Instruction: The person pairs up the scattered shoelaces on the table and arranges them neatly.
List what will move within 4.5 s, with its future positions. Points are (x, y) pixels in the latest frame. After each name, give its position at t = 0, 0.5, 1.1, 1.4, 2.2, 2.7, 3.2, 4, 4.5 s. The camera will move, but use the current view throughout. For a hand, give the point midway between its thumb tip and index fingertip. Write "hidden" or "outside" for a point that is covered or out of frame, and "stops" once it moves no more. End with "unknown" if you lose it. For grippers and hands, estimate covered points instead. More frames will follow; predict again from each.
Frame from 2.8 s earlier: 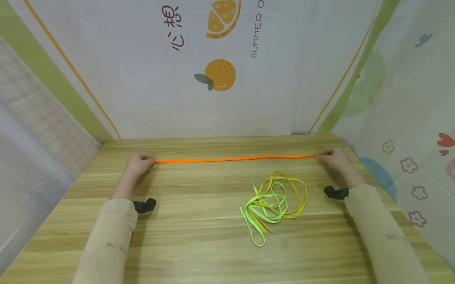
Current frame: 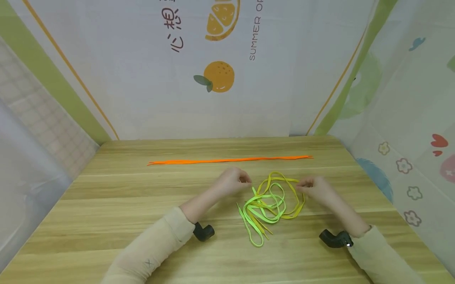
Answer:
yellow shoelace: (284, 177) (284, 177) (283, 177) (284, 178) (283, 179) (282, 180) (280, 180) (278, 182) (275, 181)
left hand: (248, 186) (255, 192) (259, 195) (258, 198) (255, 199) (253, 199) (248, 196) (239, 194) (231, 190)
right hand: (293, 188) (292, 192) (291, 194) (292, 197) (294, 201) (294, 201) (295, 200) (295, 195) (297, 193)

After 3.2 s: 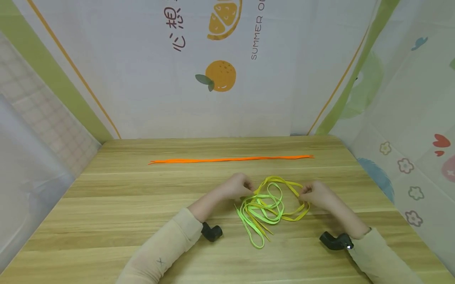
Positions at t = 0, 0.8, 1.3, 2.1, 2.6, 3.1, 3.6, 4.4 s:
yellow shoelace: (282, 180) (279, 181) (276, 181) (271, 182) (266, 178) (261, 175) (252, 172) (245, 169)
left hand: (249, 195) (240, 193) (233, 190) (222, 182) (214, 175) (202, 175) (189, 177) (174, 172)
right hand: (297, 199) (296, 195) (298, 193) (301, 187) (304, 182) (304, 176) (303, 172) (306, 166)

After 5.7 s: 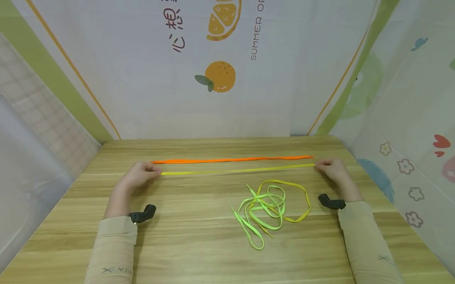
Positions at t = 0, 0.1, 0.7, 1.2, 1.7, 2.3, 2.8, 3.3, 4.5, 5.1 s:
left hand: (157, 173) (156, 173) (153, 172) (151, 172) (151, 172) (151, 172) (150, 173) (150, 173) (173, 163) (202, 167)

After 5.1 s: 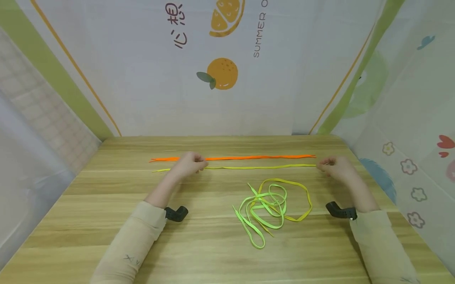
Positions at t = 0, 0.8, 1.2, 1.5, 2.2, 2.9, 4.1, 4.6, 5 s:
yellow shoelace: (298, 184) (298, 184) (298, 184) (298, 184) (298, 184) (297, 185) (296, 186) (293, 187) (289, 188)
left hand: (204, 165) (230, 169) (240, 172) (246, 174) (256, 181) (260, 190) (255, 193) (253, 193) (249, 192)
right hand: (315, 165) (313, 177) (310, 184) (308, 189) (307, 201) (307, 207) stops

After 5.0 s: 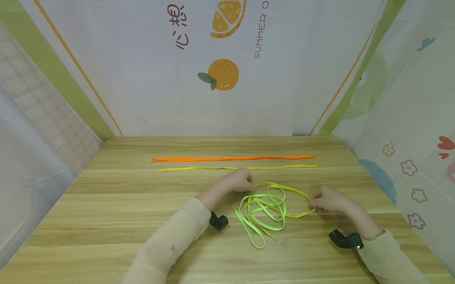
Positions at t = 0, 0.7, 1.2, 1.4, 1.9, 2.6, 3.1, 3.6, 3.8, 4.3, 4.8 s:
yellow shoelace: (289, 189) (284, 190) (277, 192) (274, 191) (268, 190) (262, 189) (255, 186) (249, 184) (248, 180) (246, 175) (244, 171)
left hand: (249, 192) (241, 189) (233, 187) (230, 187) (219, 185) (206, 183) (192, 181) (181, 180) (174, 179) (170, 177) (165, 176)
right hand: (309, 209) (311, 209) (310, 208) (309, 207) (308, 206) (307, 202) (308, 198) (309, 194) (312, 189) (313, 179) (314, 172)

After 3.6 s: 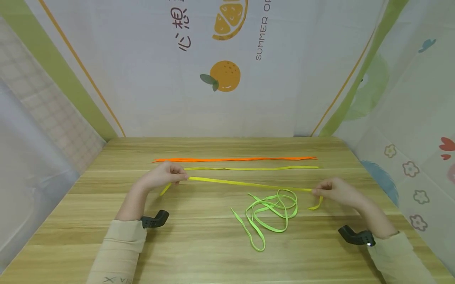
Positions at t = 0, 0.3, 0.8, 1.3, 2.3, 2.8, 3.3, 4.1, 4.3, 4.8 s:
yellow shoelace: (250, 185) (249, 181) (248, 176) (246, 172) (241, 167) stops
left hand: (183, 181) (176, 179) (173, 177) (167, 176) (158, 170) stops
right hand: (311, 194) (314, 190) (314, 180) (315, 172) unknown

